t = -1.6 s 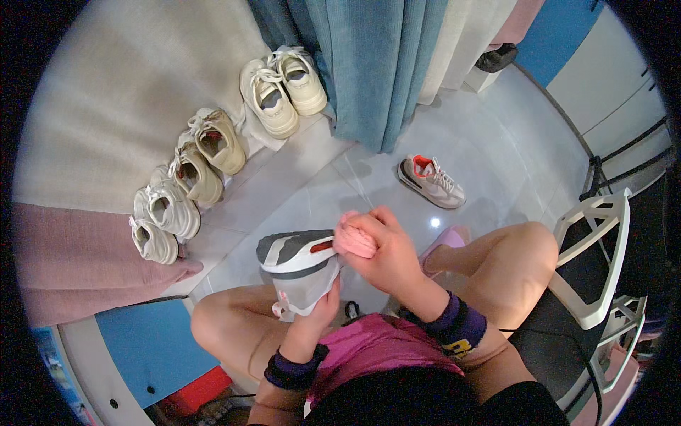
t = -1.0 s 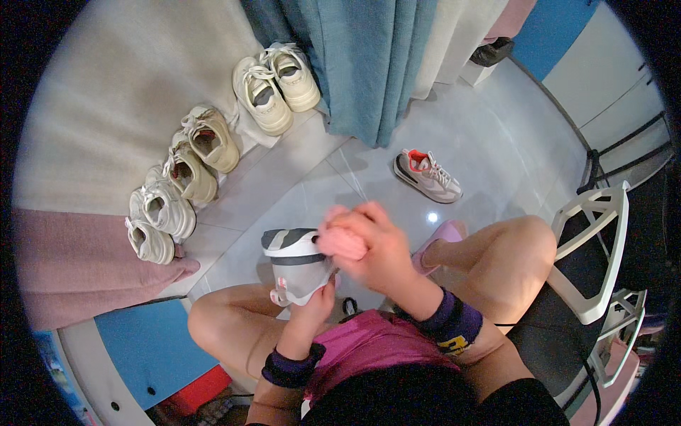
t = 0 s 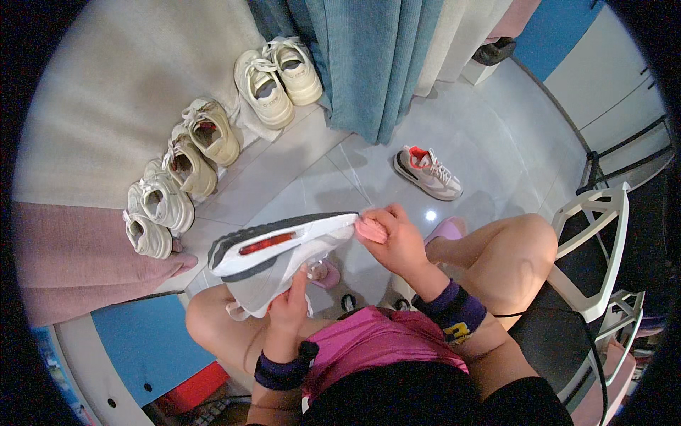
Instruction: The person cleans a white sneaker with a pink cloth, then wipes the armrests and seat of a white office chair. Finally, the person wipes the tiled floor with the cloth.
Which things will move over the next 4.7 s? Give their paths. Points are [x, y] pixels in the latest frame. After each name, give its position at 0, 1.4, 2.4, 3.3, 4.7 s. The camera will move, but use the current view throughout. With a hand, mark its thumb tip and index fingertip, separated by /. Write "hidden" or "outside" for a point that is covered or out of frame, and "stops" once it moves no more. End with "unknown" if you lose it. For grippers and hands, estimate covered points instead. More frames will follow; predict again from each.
white and gray sneaker with orange lining: [279, 256] [309, 221] [299, 231] [260, 232] [246, 243]
pink cloth: [370, 229] [368, 196] [319, 177] [337, 258] [335, 248]
left hand: [303, 271]/[298, 256] [278, 255]/[300, 238] [274, 258]/[293, 238] [305, 283]/[267, 255] [290, 281]/[280, 260]
right hand: [362, 238]/[366, 218] [365, 201]/[365, 177] [315, 196]/[320, 164] [334, 271]/[327, 249] [328, 263]/[329, 239]

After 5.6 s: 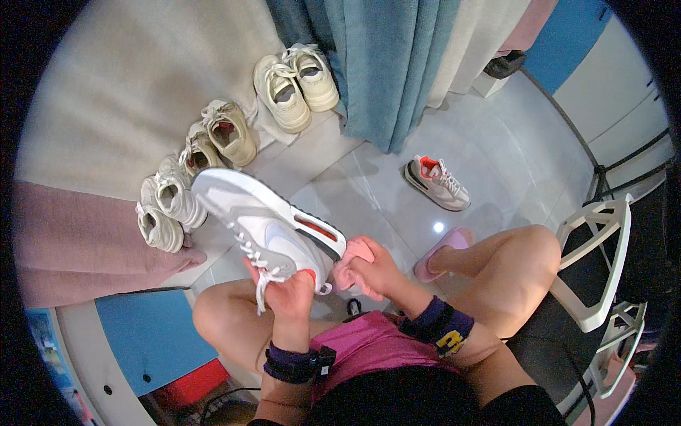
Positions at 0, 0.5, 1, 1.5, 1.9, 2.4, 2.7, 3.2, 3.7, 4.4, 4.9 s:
white and gray sneaker with orange lining: [269, 229] [276, 241] [268, 235] [267, 225] [266, 220] [268, 220] [277, 237] [277, 243] [340, 226] [366, 208] [362, 207]
white and gray sneaker with orange lining: [438, 183] [438, 183] [438, 183] [438, 183] [438, 183] [438, 183] [438, 183] [438, 183] [438, 183] [441, 185] [401, 185]
pink cloth: [354, 264] [356, 265] [367, 226] [362, 264] [312, 232] [321, 233] [356, 254] [353, 256] [407, 204] [407, 192] [402, 241]
left hand: [244, 259]/[265, 233] [270, 293]/[287, 257] [308, 258]/[304, 246] [303, 252]/[298, 238] [309, 253]/[304, 239] [305, 247]/[304, 235] [294, 245]/[297, 238] [281, 245]/[290, 233] [363, 241]/[356, 233] [380, 225]/[367, 225] [376, 237]/[367, 233]
right hand: [351, 262]/[348, 244] [353, 261]/[353, 243] [372, 242]/[374, 199] [359, 275]/[355, 249] [319, 255]/[309, 226] [332, 256]/[322, 224] [358, 273]/[353, 247] [356, 274]/[349, 250] [407, 207]/[411, 186] [408, 187]/[423, 174] [397, 229]/[403, 216]

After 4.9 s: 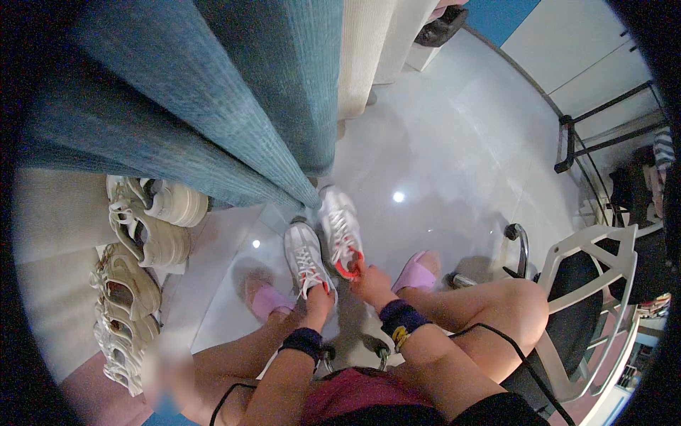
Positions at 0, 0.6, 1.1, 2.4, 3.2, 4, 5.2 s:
white and gray sneaker with orange lining: [309, 262] [312, 267] [278, 328] [205, 83] [213, 91] [210, 88] [223, 132]
white and gray sneaker with orange lining: [342, 232] [356, 249] [346, 309] [259, 44] [279, 57] stops
pink cloth: [361, 296] [355, 297] [394, 361] [323, 69] [351, 85] [343, 90] [463, 325]
left hand: [333, 291]/[323, 288] [328, 307]/[321, 296] [317, 362]/[302, 352] [280, 110]/[264, 91] [280, 124]/[272, 100] [288, 126]/[267, 102] [411, 288]/[446, 251]
right hand: [352, 284]/[356, 265] [347, 285]/[354, 273] [392, 360]/[388, 334] [334, 72]/[321, 61] [355, 86]/[342, 76] [352, 84]/[335, 53] [472, 334]/[504, 269]

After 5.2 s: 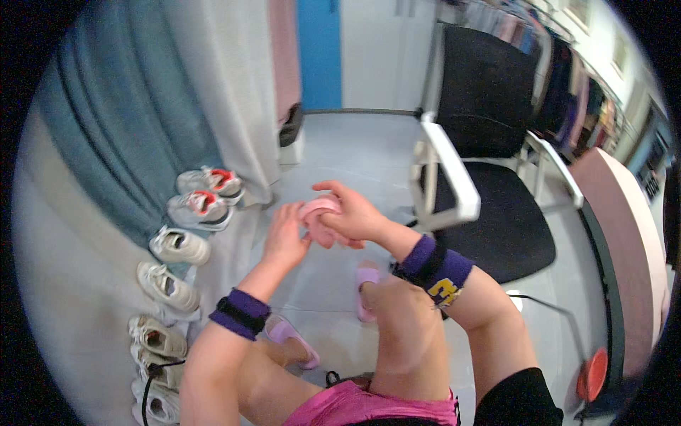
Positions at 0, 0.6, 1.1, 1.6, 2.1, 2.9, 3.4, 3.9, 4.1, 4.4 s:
pink cloth: [322, 219] [516, 246] [498, 261] [560, 254] [550, 248] [557, 267] [527, 260] [539, 294] [554, 292] [531, 287]
white office chair with black seat: [492, 197] [492, 197] [498, 202] [490, 205] [484, 212] [489, 212] [498, 218] [507, 212] [506, 212] [499, 214]
left hand: [307, 236]/[301, 204] [411, 247]/[411, 214] [458, 228]/[446, 219] [512, 315]/[517, 295] [443, 220]/[424, 190] [462, 237]/[442, 198] [475, 249]/[472, 229] [502, 278]/[513, 264] [506, 282]/[517, 267] [511, 285]/[528, 266]
right hand: [324, 216]/[317, 188] [526, 235]/[525, 217] [502, 260]/[503, 240] [548, 269]/[566, 246] [544, 254]/[558, 239] [548, 282]/[557, 267] [518, 277]/[525, 257] [526, 300]/[535, 294] [545, 296]/[555, 289] [516, 288]/[527, 282]

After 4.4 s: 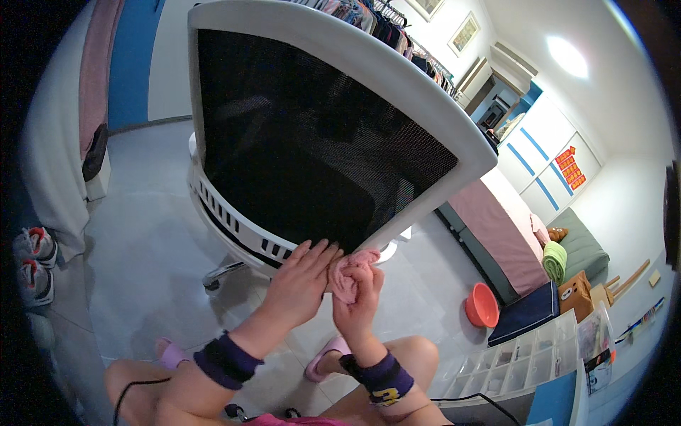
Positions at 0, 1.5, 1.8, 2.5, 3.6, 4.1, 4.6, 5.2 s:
pink cloth: [350, 274] [298, 255] [344, 247] [337, 249] [383, 261] [403, 248] [363, 243] [386, 240]
white office chair with black seat: [298, 202] [302, 192] [314, 200] [319, 201] [314, 212] [306, 209] [298, 208] [301, 206]
left hand: [325, 277]/[338, 252] [266, 243]/[245, 218] [255, 238]/[238, 216] [276, 245]/[256, 222] [308, 255]/[298, 223] [331, 265]/[322, 229] [254, 237]/[267, 230] [282, 249]/[288, 259]
right hand: [332, 279]/[341, 271] [273, 267]/[282, 240] [338, 248]/[330, 246] [320, 251]/[330, 232] [366, 269]/[374, 259] [403, 249]/[405, 240] [332, 252]/[333, 231] [376, 245]/[378, 230]

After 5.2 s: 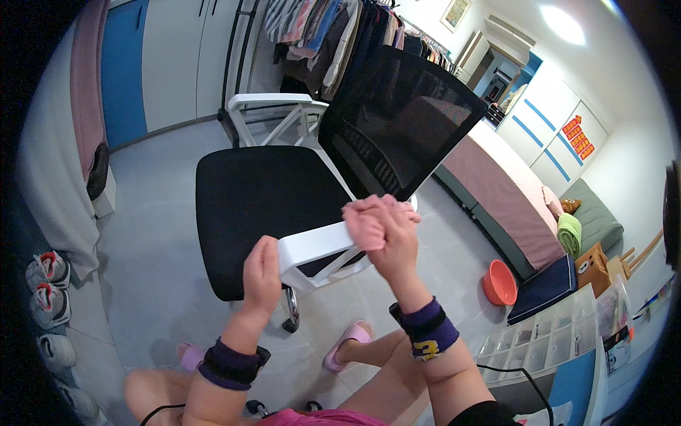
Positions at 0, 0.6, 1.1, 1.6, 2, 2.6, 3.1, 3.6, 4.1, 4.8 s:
pink cloth: [373, 222] [302, 256] [391, 215] [338, 263] [345, 249] [341, 250] [369, 232] [360, 245] [326, 275] [329, 280]
white office chair with black seat: [289, 197] [283, 200] [294, 205] [307, 204] [305, 202] [305, 202] [305, 202] [305, 202] [304, 203] [295, 199]
left hand: [268, 242]/[277, 251] [274, 251]/[285, 253] [331, 243]/[316, 233] [335, 253]/[321, 231] [334, 250]/[319, 229] [322, 249]/[311, 230] [315, 249]/[303, 229] [311, 253]/[299, 230] [301, 253]/[291, 229] [312, 255]/[300, 229]
right hand: [364, 227]/[364, 212] [291, 272]/[288, 254] [380, 223]/[398, 214] [331, 272]/[345, 254] [340, 254]/[348, 242] [334, 256]/[344, 250] [357, 232]/[381, 226] [353, 252]/[369, 239] [316, 283]/[334, 263] [329, 285]/[328, 271]

